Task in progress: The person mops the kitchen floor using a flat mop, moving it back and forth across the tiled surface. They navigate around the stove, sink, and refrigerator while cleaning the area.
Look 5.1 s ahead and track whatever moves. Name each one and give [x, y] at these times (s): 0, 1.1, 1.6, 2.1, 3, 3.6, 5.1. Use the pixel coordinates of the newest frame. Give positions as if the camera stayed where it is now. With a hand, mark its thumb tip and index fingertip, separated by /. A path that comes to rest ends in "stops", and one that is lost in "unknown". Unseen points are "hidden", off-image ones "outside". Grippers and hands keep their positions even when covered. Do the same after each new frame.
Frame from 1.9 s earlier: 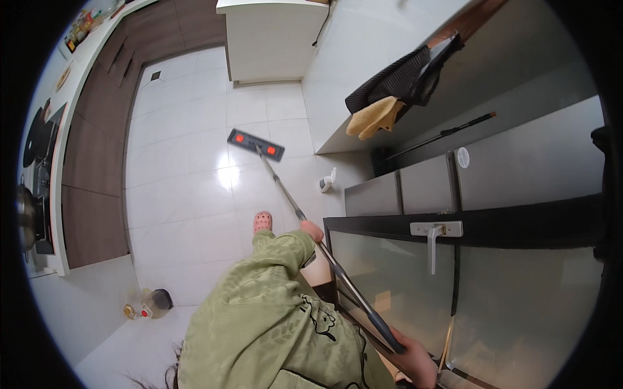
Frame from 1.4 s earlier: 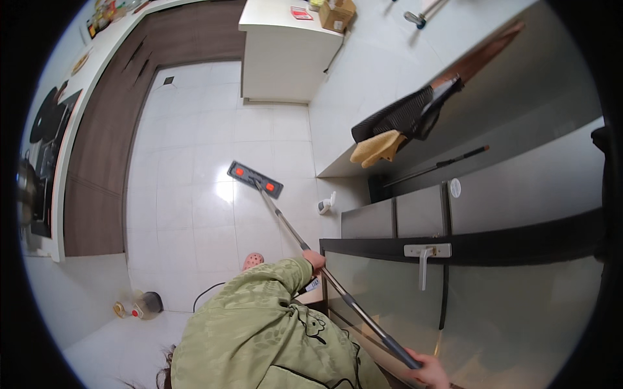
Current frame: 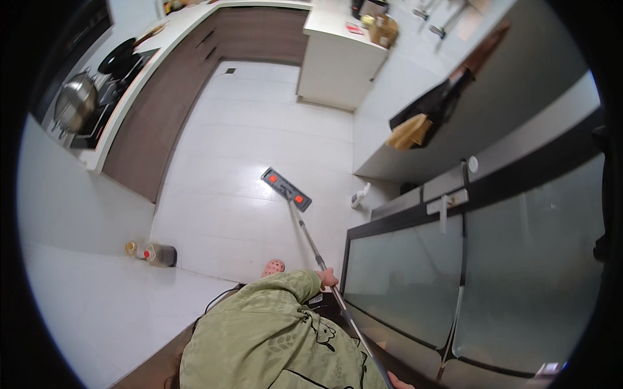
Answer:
gray flat mop with orange accents: [319, 260] [305, 276] [304, 271] [274, 194] [322, 296] [270, 184] [264, 197]
left hand: [339, 282]/[332, 274] [323, 294]/[320, 286] [317, 287]/[314, 286] [299, 222]/[297, 221] [334, 311]/[329, 312] [294, 200]/[287, 203] [293, 212]/[282, 213]
right hand: outside/[389, 381] outside/[388, 388] outside/[386, 380] [321, 271]/[318, 245] outside [310, 242]/[305, 218] [327, 268]/[316, 242]

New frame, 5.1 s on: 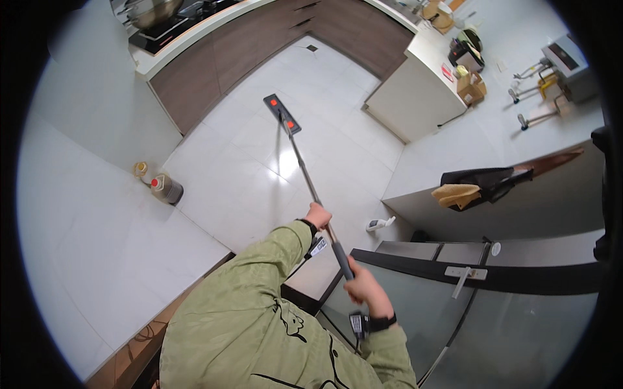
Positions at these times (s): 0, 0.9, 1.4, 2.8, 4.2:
gray flat mop with orange accents: [312, 191] [311, 300] [313, 220] [298, 276] [304, 304]
left hand: [327, 215]/[316, 211] [308, 316]/[311, 315] [330, 236]/[321, 241] [312, 276]/[310, 277] [318, 307]/[316, 306]
right hand: [349, 287]/[347, 257] outside [355, 330]/[361, 305] outside outside

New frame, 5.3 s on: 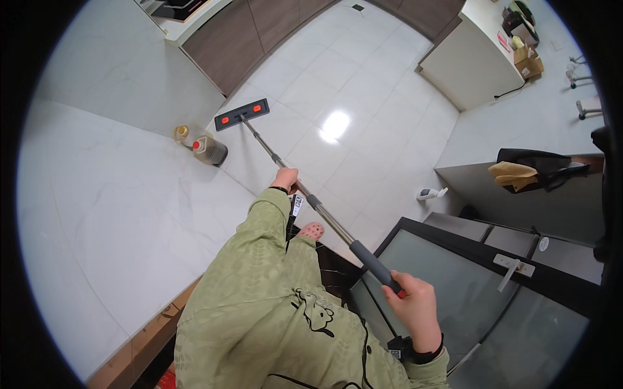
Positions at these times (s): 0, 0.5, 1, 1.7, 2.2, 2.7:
gray flat mop with orange accents: [303, 190] [290, 172] [295, 176] [283, 155] [332, 187] [284, 157]
left hand: [295, 171]/[296, 175] [315, 181]/[315, 184] [285, 155]/[286, 157] [275, 135]/[273, 141] [321, 154]/[319, 163] [276, 130]/[279, 135]
right hand: [385, 288]/[393, 274] [412, 308]/[422, 292] [382, 273]/[381, 248] [360, 248]/[369, 246] [446, 363]/[459, 335] [378, 291]/[381, 281]

